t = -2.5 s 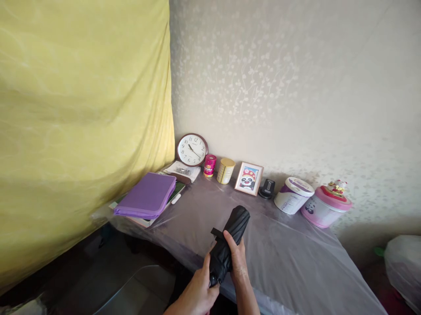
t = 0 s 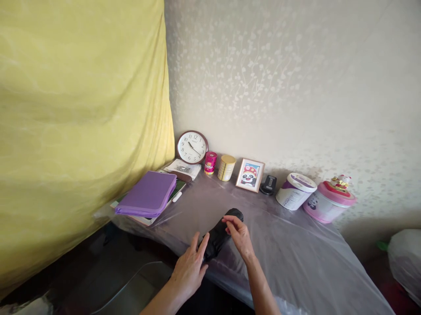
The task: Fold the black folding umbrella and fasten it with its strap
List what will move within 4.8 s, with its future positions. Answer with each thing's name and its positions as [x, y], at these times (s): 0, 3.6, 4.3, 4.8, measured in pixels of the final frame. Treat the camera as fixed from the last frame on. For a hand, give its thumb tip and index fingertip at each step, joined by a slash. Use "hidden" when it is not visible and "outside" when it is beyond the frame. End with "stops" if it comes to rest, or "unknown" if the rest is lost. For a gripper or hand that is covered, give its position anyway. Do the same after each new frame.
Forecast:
black folding umbrella: [220, 235] [244, 237] [232, 228] [237, 236]
left hand: [201, 265]/[208, 235] [215, 259]/[208, 252] [208, 257]/[210, 247] [223, 261]/[224, 241]

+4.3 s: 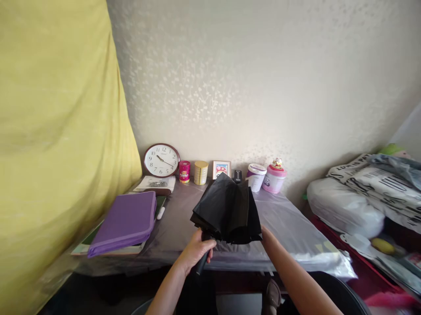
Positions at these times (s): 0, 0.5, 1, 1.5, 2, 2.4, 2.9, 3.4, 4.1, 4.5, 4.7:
black folding umbrella: [226, 213] [228, 221] [231, 222] [238, 225] [242, 228] [242, 229] [242, 229] [241, 228] stops
left hand: [215, 242]/[213, 236] [224, 244]/[220, 229] [221, 248]/[216, 233] [220, 249]/[218, 230] [220, 250]/[220, 231] [224, 247]/[221, 226] [225, 248]/[222, 228] [226, 247]/[219, 230] [227, 251]/[235, 230] [224, 248]/[235, 229] [225, 247]/[234, 229]

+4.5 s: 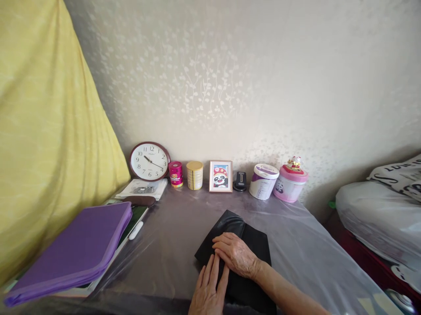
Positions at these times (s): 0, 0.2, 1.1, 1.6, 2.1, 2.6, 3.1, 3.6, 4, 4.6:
left hand: [211, 292]/[229, 263] [212, 290]/[227, 263] [211, 300]/[216, 257] [212, 299]/[217, 257] [212, 304]/[216, 261] [211, 304]/[216, 267] [221, 284]/[223, 274] [213, 292]/[226, 258] [211, 290]/[223, 257] [210, 292]/[221, 256]
right hand: [218, 249]/[212, 249] [220, 239]/[214, 237] [274, 242]/[261, 233] [268, 255]/[255, 254] [236, 231]/[228, 230] [218, 231]/[214, 233] [215, 233]/[212, 228] [218, 245]/[214, 246] [219, 234]/[215, 232] [249, 220]/[245, 219]

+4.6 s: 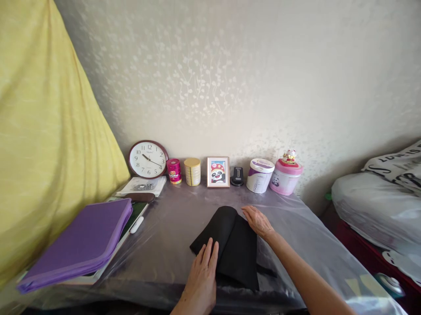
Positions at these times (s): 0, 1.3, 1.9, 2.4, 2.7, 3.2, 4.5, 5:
left hand: [207, 278]/[217, 245] [209, 273]/[216, 244] [209, 275]/[214, 249] [208, 274]/[211, 251] [214, 262]/[219, 256] [213, 264]/[220, 245] [208, 279]/[216, 244] [206, 273]/[215, 242]
right hand: [245, 212]/[241, 211] [257, 248]/[245, 244] [223, 220]/[216, 219] [210, 223]/[206, 223] [209, 224]/[206, 225] [215, 235]/[210, 234] [258, 227]/[249, 224] [263, 248]/[249, 237]

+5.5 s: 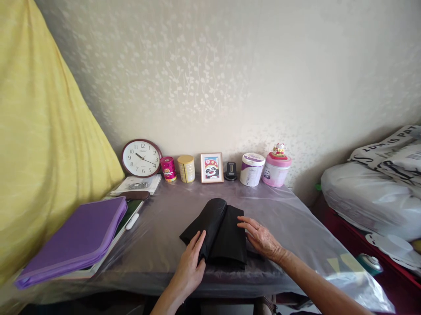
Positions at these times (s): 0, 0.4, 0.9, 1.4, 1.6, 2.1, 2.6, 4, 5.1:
black folding umbrella: [217, 232] [216, 232] [214, 234] [211, 233] [210, 233] [210, 232] [211, 231] stops
left hand: [198, 258]/[205, 231] [198, 260]/[203, 231] [197, 260]/[201, 234] [198, 258]/[201, 240] [196, 254]/[198, 241] [201, 254]/[211, 232] [198, 258]/[210, 233] [194, 255]/[200, 227] [194, 256]/[203, 228]
right hand: [250, 232]/[238, 227] [239, 224]/[232, 224] [214, 206]/[209, 206] [197, 211]/[195, 211] [197, 212]/[196, 212] [201, 217]/[197, 216] [213, 203]/[210, 198] [246, 220]/[237, 214] [227, 216]/[219, 215]

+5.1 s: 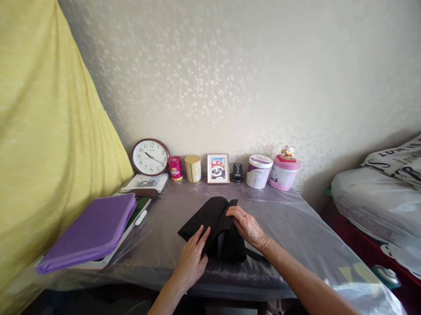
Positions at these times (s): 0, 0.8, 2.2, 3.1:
left hand: [200, 255]/[209, 228] [203, 256]/[207, 237] [197, 264]/[208, 232] [197, 262]/[205, 233]
right hand: [234, 217]/[226, 216] [203, 212]/[200, 212] [216, 203]/[213, 200] [217, 209]/[213, 206]

